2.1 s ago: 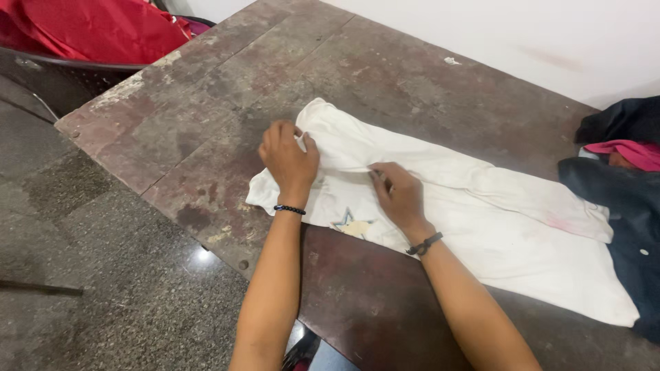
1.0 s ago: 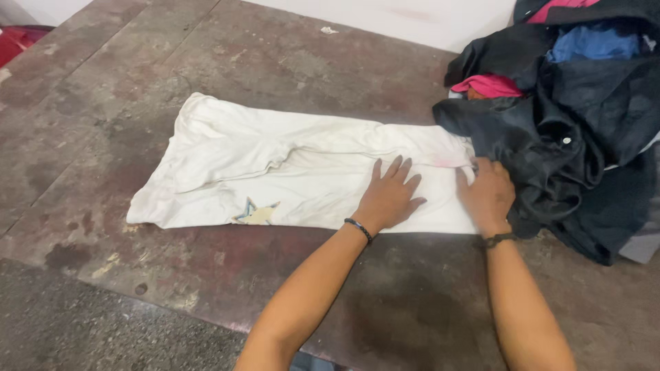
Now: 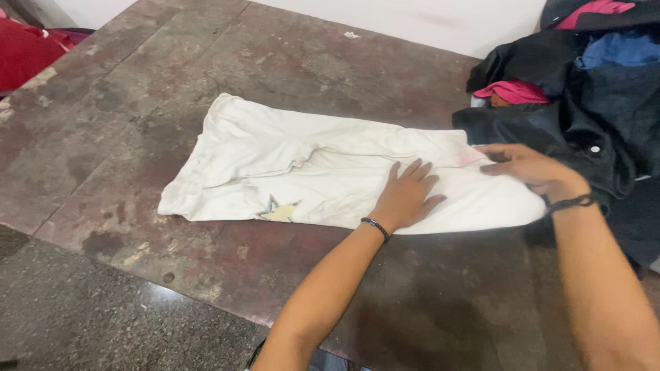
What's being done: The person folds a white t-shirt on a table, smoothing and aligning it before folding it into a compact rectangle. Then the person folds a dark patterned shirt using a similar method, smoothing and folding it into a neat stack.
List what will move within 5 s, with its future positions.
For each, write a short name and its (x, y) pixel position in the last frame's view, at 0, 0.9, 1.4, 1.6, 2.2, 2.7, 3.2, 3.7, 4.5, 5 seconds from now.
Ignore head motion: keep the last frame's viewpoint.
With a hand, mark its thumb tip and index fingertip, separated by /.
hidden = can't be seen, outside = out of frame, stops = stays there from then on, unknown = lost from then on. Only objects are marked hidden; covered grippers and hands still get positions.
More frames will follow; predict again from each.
white t-shirt: (345, 173) (309, 171) (310, 173) (311, 174) (315, 171) (363, 171) (346, 173) (317, 170) (319, 150) (402, 83)
left hand: (442, 200)/(435, 181) (382, 154)/(376, 134) (390, 164)/(381, 163) (381, 162)/(373, 157) (400, 171)/(394, 156) (416, 164)/(418, 166) (403, 158)/(411, 167) (312, 138)/(312, 123) (297, 125)/(308, 143) (321, 93)/(363, 98)
right hand: (482, 171)/(471, 152) (401, 187)/(401, 164) (405, 193)/(404, 175) (407, 192)/(405, 170) (436, 172)/(436, 169) (490, 169)/(481, 153) (448, 164)/(444, 146) (354, 166)/(346, 144) (352, 151)/(346, 137) (422, 138)/(389, 114)

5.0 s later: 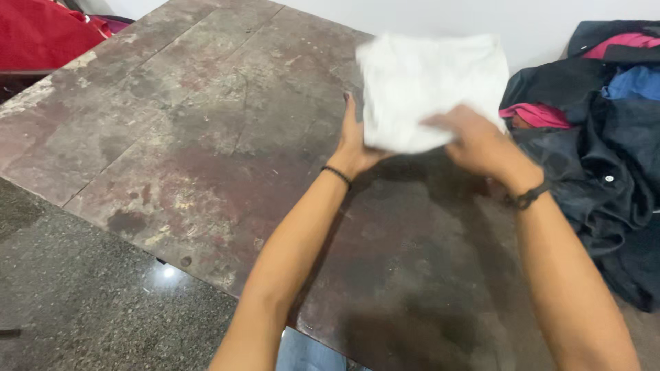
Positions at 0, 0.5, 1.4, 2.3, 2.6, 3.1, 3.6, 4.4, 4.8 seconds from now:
white t-shirt: (431, 91) (414, 164) (459, 171) (405, 151) (411, 140) (408, 146) (403, 179) stops
left hand: (351, 96)/(390, 103) (361, 180)/(358, 155) (378, 159)/(391, 133) (349, 155)/(352, 156) (406, 166)/(393, 138) (406, 186)/(394, 156) (377, 146)/(377, 135) (362, 122)/(373, 110) (344, 142)/(361, 131)
right hand: (447, 144)/(418, 119) (435, 215)/(436, 181) (516, 181)/(504, 162) (470, 181)/(461, 168) (418, 166)/(421, 140) (407, 183)/(418, 155) (457, 167)/(477, 154) (458, 171)/(467, 162) (470, 179)/(481, 169)

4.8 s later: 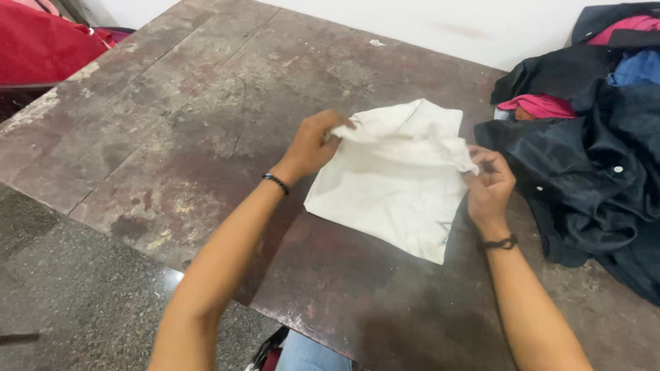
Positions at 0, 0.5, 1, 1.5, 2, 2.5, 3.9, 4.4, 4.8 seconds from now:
white t-shirt: (394, 180) (383, 200) (390, 203) (385, 202) (377, 210) (382, 205) (389, 171) (388, 170) (385, 162)
left hand: (332, 139)/(349, 128) (346, 200)/(358, 188) (385, 136)/(378, 126) (330, 140)/(344, 133) (360, 166)/(358, 142) (317, 266)/(346, 218) (391, 177)/(378, 144) (390, 173)/(375, 141) (389, 167)/(373, 136)
right hand: (463, 174)/(474, 164) (450, 215)/(435, 207) (447, 126)/(467, 111) (470, 154)/(470, 137) (411, 187)/(405, 158) (429, 297)/(416, 256) (398, 186)/(404, 155) (390, 190)/(395, 153) (391, 183)/(396, 149)

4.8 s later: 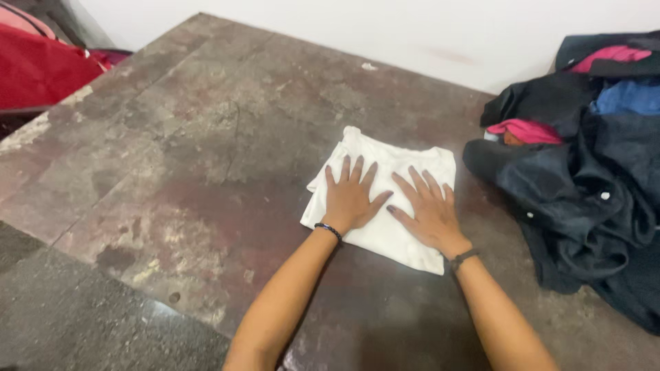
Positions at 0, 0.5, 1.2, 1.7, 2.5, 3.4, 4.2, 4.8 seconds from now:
white t-shirt: (386, 192) (396, 186) (391, 159) (388, 152) (381, 141) (382, 136) (378, 104) (375, 89)
left hand: (389, 197)/(373, 165) (396, 188)/(376, 160) (394, 196)/(379, 160) (380, 184)/(366, 177) (383, 190)/(371, 169) (373, 170)/(353, 147) (380, 139)/(363, 115) (378, 122)/(360, 98)
right hand: (392, 213)/(396, 179) (418, 197)/(424, 178) (390, 221)/(404, 176) (405, 202)/(410, 196) (400, 200)/(409, 193) (398, 199)/(404, 181) (381, 165)/(398, 132) (378, 145)/(396, 113)

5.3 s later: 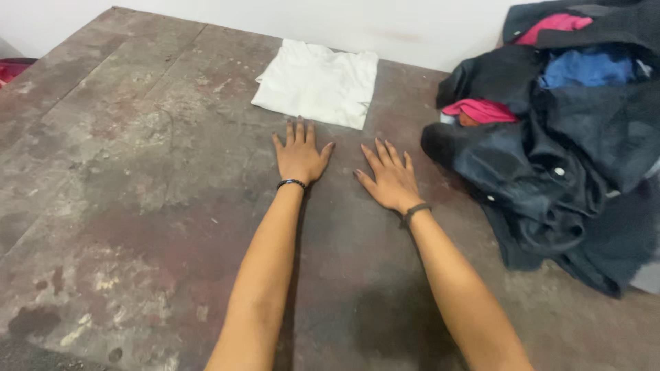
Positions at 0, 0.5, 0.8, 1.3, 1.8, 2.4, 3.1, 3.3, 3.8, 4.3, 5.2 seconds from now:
dark satin button shirt: (552, 134) (552, 134) (554, 149) (446, 139) (448, 134) (426, 172) (409, 180) (413, 184) (407, 182) (402, 160) (489, 196)
left hand: (331, 144)/(308, 119) (436, 236)/(419, 195) (445, 236)/(436, 191) (299, 180)/(282, 172) (383, 212)/(383, 191) (273, 172)/(282, 155) (395, 221)/(392, 193) (394, 203)/(384, 200) (385, 196)/(376, 195) (399, 47)/(388, 90) (473, 117)/(464, 86)
right hand: (356, 173)/(364, 144) (493, 197)/(523, 173) (476, 197)/(499, 182) (436, 214)/(443, 200) (424, 205)/(452, 170) (451, 190)/(457, 198) (441, 201)/(440, 193) (449, 200)/(463, 187) (433, 197)/(454, 181) (467, 176)/(481, 173) (535, 70)/(531, 60)

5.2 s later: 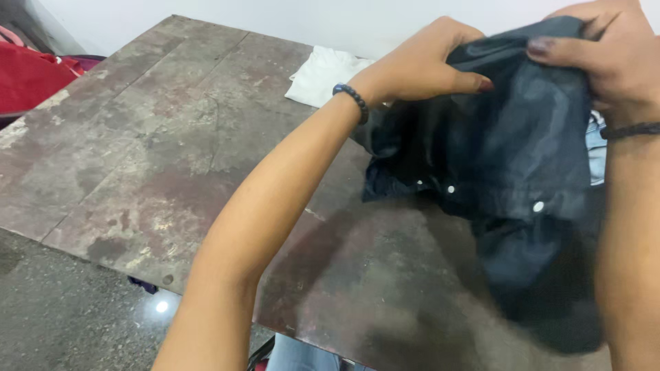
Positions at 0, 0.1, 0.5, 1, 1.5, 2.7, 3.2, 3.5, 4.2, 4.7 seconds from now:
dark satin button shirt: (500, 165) (498, 146) (513, 110) (475, 113) (432, 125) (458, 13) (393, 206) (380, 217) (395, 240) (367, 162)
left hand: (487, 87)/(480, 64) (491, 55)/(480, 33) (438, 71)/(440, 47) (449, 68)/(429, 41) (345, 23)/(345, 28) (334, 17)/outside (345, 251)/(355, 227) (350, 162)/(348, 141) (363, 233)/(374, 236) (312, 63)/(298, 43)
right hand: (533, 48)/(531, 41) (544, 32)/(544, 23) outside (589, 12)/(571, 2) (514, 133)/(512, 111) (525, 38)/(538, 14) (474, 221)/(460, 199) (404, 193)/(398, 164) (345, 157)/(353, 128) (373, 17)/(379, 4)

